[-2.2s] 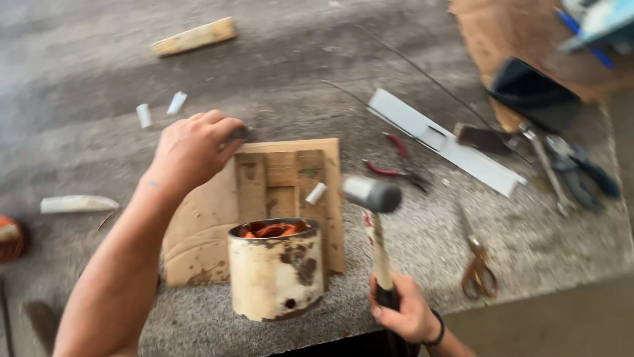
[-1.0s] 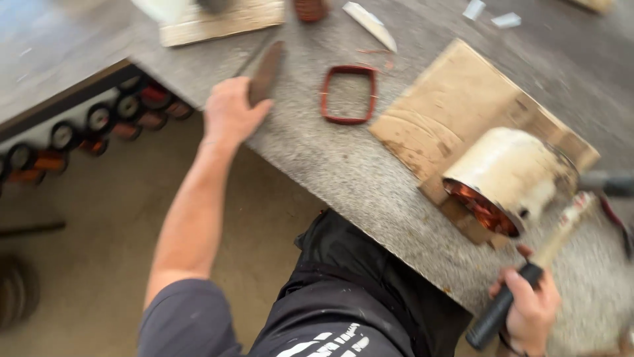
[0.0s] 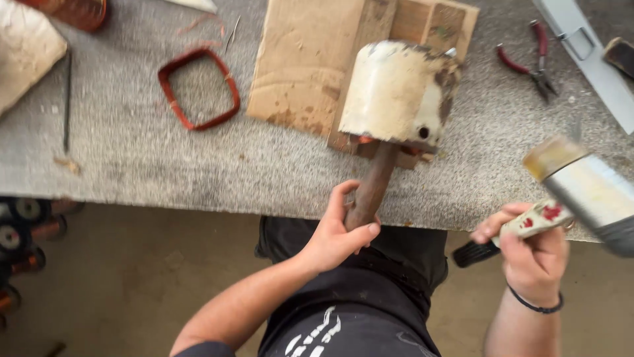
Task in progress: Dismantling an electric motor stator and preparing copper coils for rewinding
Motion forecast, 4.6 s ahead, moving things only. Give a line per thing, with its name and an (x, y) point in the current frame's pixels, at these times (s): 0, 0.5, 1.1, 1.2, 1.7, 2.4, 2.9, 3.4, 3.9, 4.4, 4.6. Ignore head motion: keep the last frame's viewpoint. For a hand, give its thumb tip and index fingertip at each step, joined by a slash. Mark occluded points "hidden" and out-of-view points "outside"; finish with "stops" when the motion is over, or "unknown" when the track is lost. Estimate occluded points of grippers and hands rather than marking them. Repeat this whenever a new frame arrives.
soft-faced mallet with white and black handle: (550, 211) (543, 197) (466, 169) (527, 176) (486, 198) (445, 190) (424, 188) (503, 194) (408, 175) (465, 178) (427, 161)
tapered brown wooden stick: (374, 186) (370, 191) (381, 186) (381, 173) (374, 178) (377, 173) (369, 172) (358, 161) (354, 156) (365, 151) (366, 159)
left hand: (377, 228)/(365, 190) (388, 233)/(377, 218) (396, 223)/(381, 210) (397, 223)/(379, 212) (379, 219)/(366, 193) (389, 211)/(373, 176) (379, 209)/(367, 176) (365, 200)/(354, 170) (362, 199)/(354, 177) (370, 202)/(363, 177) (371, 208)/(363, 185)
right hand: (509, 243)/(507, 208) (514, 223)/(510, 194) (485, 199)/(491, 188) (504, 202)/(507, 192) (475, 218)/(468, 217) (447, 209)/(444, 202) (427, 210)/(435, 205) (461, 212)/(454, 212) (422, 206)/(423, 194) (459, 215)/(459, 193) (449, 195)/(455, 185)

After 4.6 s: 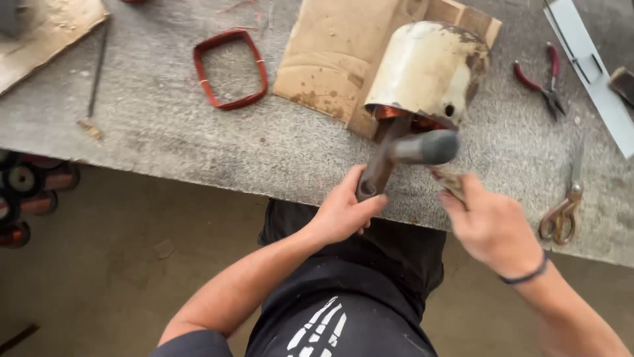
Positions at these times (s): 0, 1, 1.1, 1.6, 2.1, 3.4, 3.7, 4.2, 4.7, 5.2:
soft-faced mallet with white and black handle: (439, 169) (504, 196) (493, 193) (501, 201) (513, 197) stops
tapered brown wooden stick: (383, 159) (374, 165) (357, 173) (261, 147) (256, 138) stops
left hand: (383, 204)/(376, 184) (377, 210)/(371, 189) (356, 213)/(352, 185) (253, 161)/(239, 139) (361, 165)/(372, 153) (391, 129)/(401, 121) (372, 122)/(395, 114) (366, 121)/(396, 113) (378, 118)/(399, 111) (391, 123)/(394, 123)
right hand: (457, 202)/(462, 194) (491, 219)/(488, 208) (489, 218)/(489, 206) (482, 201)/(498, 193) (415, 130)/(479, 93) (420, 117)/(474, 93) (423, 119)/(462, 106) (420, 117)/(460, 104) (416, 120)/(456, 92) (409, 146)/(420, 132)

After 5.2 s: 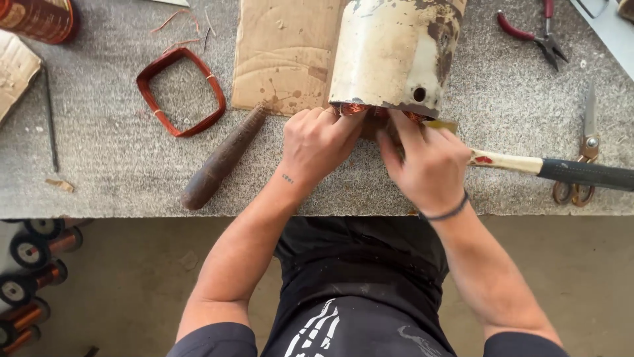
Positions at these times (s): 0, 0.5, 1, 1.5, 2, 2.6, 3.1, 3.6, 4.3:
cream motor stator with copper windings: (394, 55) (392, 65) (387, 85) (388, 78) (389, 80) (387, 87) (389, 81) stops
left hand: (357, 114)/(360, 113) (357, 117)/(363, 112) (360, 110)/(367, 97) (355, 112)/(366, 96) (353, 133)/(365, 112) (380, 152)/(371, 109) (361, 164)/(342, 119) (379, 179)/(352, 114) (362, 173)/(347, 112)
right hand: (383, 135)/(392, 117) (375, 112)/(385, 113) (374, 106)/(382, 109) (375, 112)/(383, 109) (377, 141)/(381, 122) (421, 148)/(419, 145) (422, 147)/(426, 146) (384, 153)/(384, 150) (361, 149)/(368, 115)

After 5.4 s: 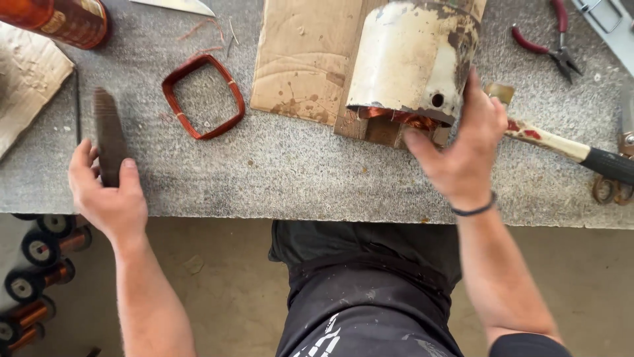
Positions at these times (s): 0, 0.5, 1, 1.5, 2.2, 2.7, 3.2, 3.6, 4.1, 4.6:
cream motor stator with copper windings: (413, 64) (413, 60) (414, 68) (413, 77) (398, 111) (386, 108) (399, 113) (399, 105) (404, 97) (395, 124)
wooden slat cradle: (381, 131) (381, 131) (386, 134) (386, 137) (383, 42) (383, 42) (383, 42) (383, 42) (383, 42) (334, 125)
stained cardboard sheet: (312, 55) (312, 55) (316, 46) (335, 35) (340, 44) (340, 44) (340, 44) (340, 44) (340, 44) (330, 43)
left hand: (125, 162)/(87, 141) (288, 149)/(272, 123) (377, 103)/(357, 46) (377, 103)/(362, 49) (350, 157)/(349, 134) (366, 144)/(378, 144) (403, 181)/(389, 153) (389, 166)/(362, 158) (386, 166)/(363, 164) (324, 181)/(327, 153)
right hand: (409, 130)/(468, 68) (407, 114)/(471, 66) (400, 114)/(473, 69) (394, 125)/(471, 80) (445, 144)/(466, 75) (430, 79)/(451, 107) (461, 130)/(452, 131) (466, 139)/(450, 122) (442, 124)/(440, 124) (414, 170)/(407, 152)

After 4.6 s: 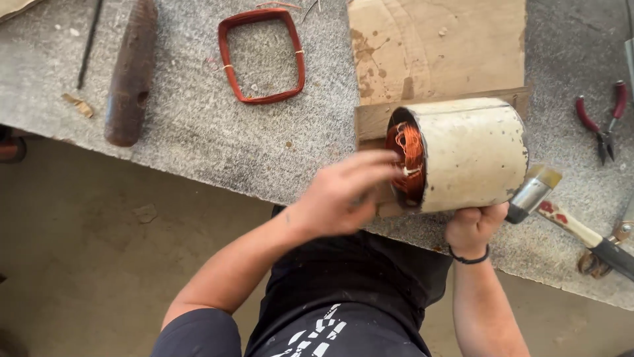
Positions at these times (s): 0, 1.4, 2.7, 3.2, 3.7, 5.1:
cream motor stator with copper windings: (460, 156) (488, 123) (492, 117) (485, 149) stops
square copper wire coil: (262, 56) (262, 56) (262, 56) (283, 65) (284, 93) (319, 203)
wooden slat cradle: (436, 149) (603, 57) (471, 144) (429, 154) (437, 151) (402, 138)
stained cardboard sheet: (438, 55) (498, 32) (475, 65) (477, 74) (459, 57) (468, 49)
left hand: (379, 192)/(401, 168) (399, 157)/(395, 141) (376, 161)/(378, 144) (265, 105)/(279, 101) (318, 127)/(301, 106) (324, 234)/(304, 223)
right hand: (467, 207)/(454, 183) (516, 181)/(533, 141) (487, 207)/(494, 181) (458, 200)/(485, 195) (487, 187)/(510, 185) (325, 240)/(324, 208)

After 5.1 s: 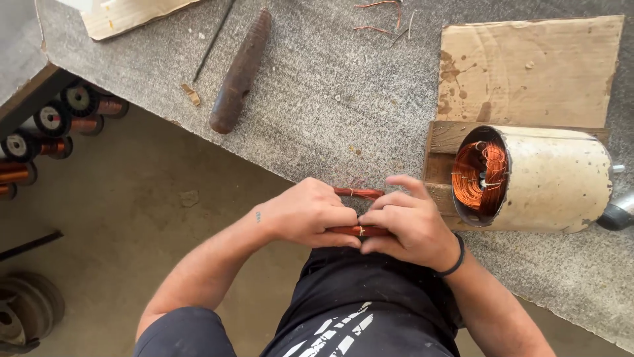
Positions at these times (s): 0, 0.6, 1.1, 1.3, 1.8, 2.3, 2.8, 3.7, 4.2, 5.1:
square copper wire coil: (358, 211) (400, 201) (386, 202) (387, 201) (413, 201) (393, 177) (393, 180) (397, 187) (396, 187) (377, 179)
left hand: (359, 242)/(340, 228) (404, 212)/(406, 186) (391, 234)/(419, 204) (386, 209)/(389, 166) (409, 216)/(421, 191) (367, 158)/(389, 146) (368, 167)/(372, 114) (366, 198)/(374, 171) (351, 180)/(367, 169) (337, 176)/(353, 162)
right hand: (359, 248)/(362, 217) (396, 209)/(407, 188) (397, 242)/(391, 159) (400, 223)/(391, 158) (417, 225)/(416, 171) (404, 203)/(443, 148) (423, 199)/(407, 188) (441, 222)/(403, 195) (438, 223)/(402, 213) (384, 202)/(392, 176)

